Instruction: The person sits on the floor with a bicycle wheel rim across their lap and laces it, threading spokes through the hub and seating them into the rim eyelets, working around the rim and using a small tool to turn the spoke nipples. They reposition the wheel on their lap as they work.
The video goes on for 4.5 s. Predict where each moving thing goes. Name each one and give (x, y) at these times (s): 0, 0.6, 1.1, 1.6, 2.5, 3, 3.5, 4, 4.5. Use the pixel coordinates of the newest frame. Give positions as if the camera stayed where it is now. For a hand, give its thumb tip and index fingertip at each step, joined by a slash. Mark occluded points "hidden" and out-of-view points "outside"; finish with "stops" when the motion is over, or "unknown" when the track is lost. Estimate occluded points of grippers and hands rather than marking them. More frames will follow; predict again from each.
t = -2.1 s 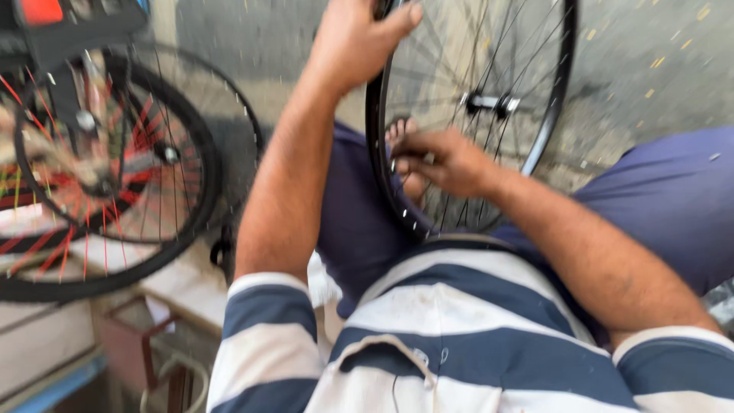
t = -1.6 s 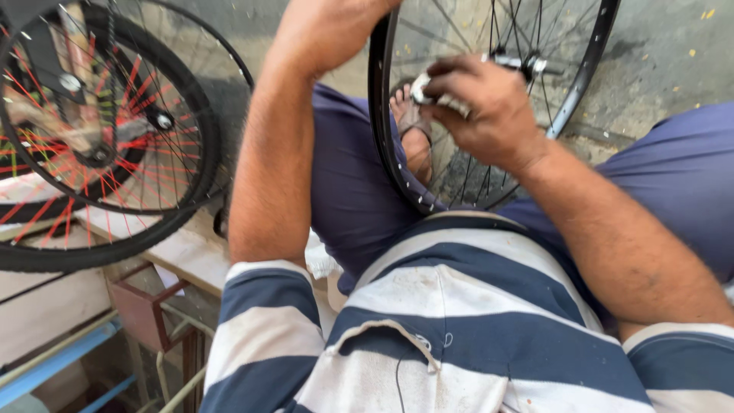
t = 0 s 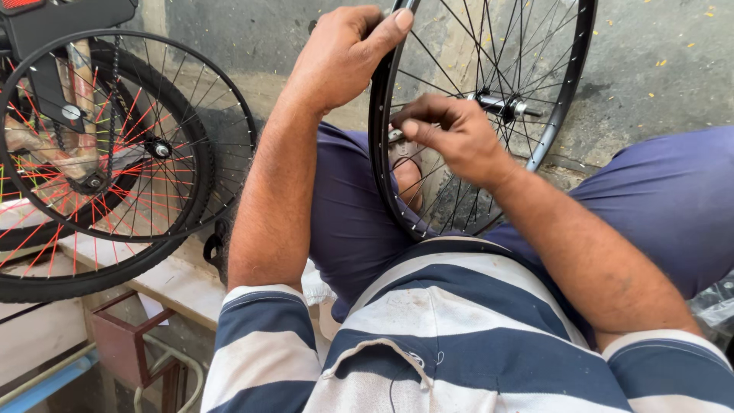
small round metal spoke wrench: (397, 134) (398, 144) (398, 138) (398, 146) (398, 148) (405, 148) (401, 147) (401, 133) (396, 131)
left hand: (403, 17)/(370, 52) (402, 17)/(375, 49) (416, 17)/(400, 27) (418, 21)/(401, 31) unknown
right hand: (404, 133)/(394, 126) (392, 159)/(387, 128) (399, 165)/(403, 142) (403, 159)/(394, 133) (398, 158)/(402, 136) (399, 164)/(385, 137) (400, 159)/(402, 142) (405, 149)/(408, 130) (394, 154)/(406, 131)

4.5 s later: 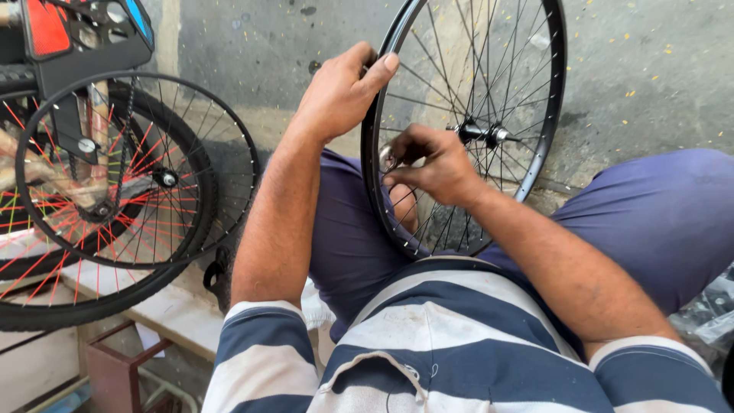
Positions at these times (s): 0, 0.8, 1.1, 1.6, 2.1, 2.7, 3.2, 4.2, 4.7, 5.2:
left hand: (394, 59)/(370, 72) (403, 61)/(382, 68) (405, 62)/(382, 68) (409, 63)/(389, 69) (408, 68)/(381, 74) (408, 69)/(388, 70) (408, 48)/(389, 35) (398, 68)/(373, 86) (400, 59)/(374, 86) (403, 59)/(375, 87)
right hand: (388, 179)/(399, 158) (392, 181)/(403, 157) (392, 175)/(381, 151) (401, 181)/(402, 157) (391, 180)/(395, 157) (393, 173)/(395, 160) (399, 182)/(401, 165) (389, 172)/(386, 143) (387, 175)/(389, 157) (396, 159)/(397, 142)

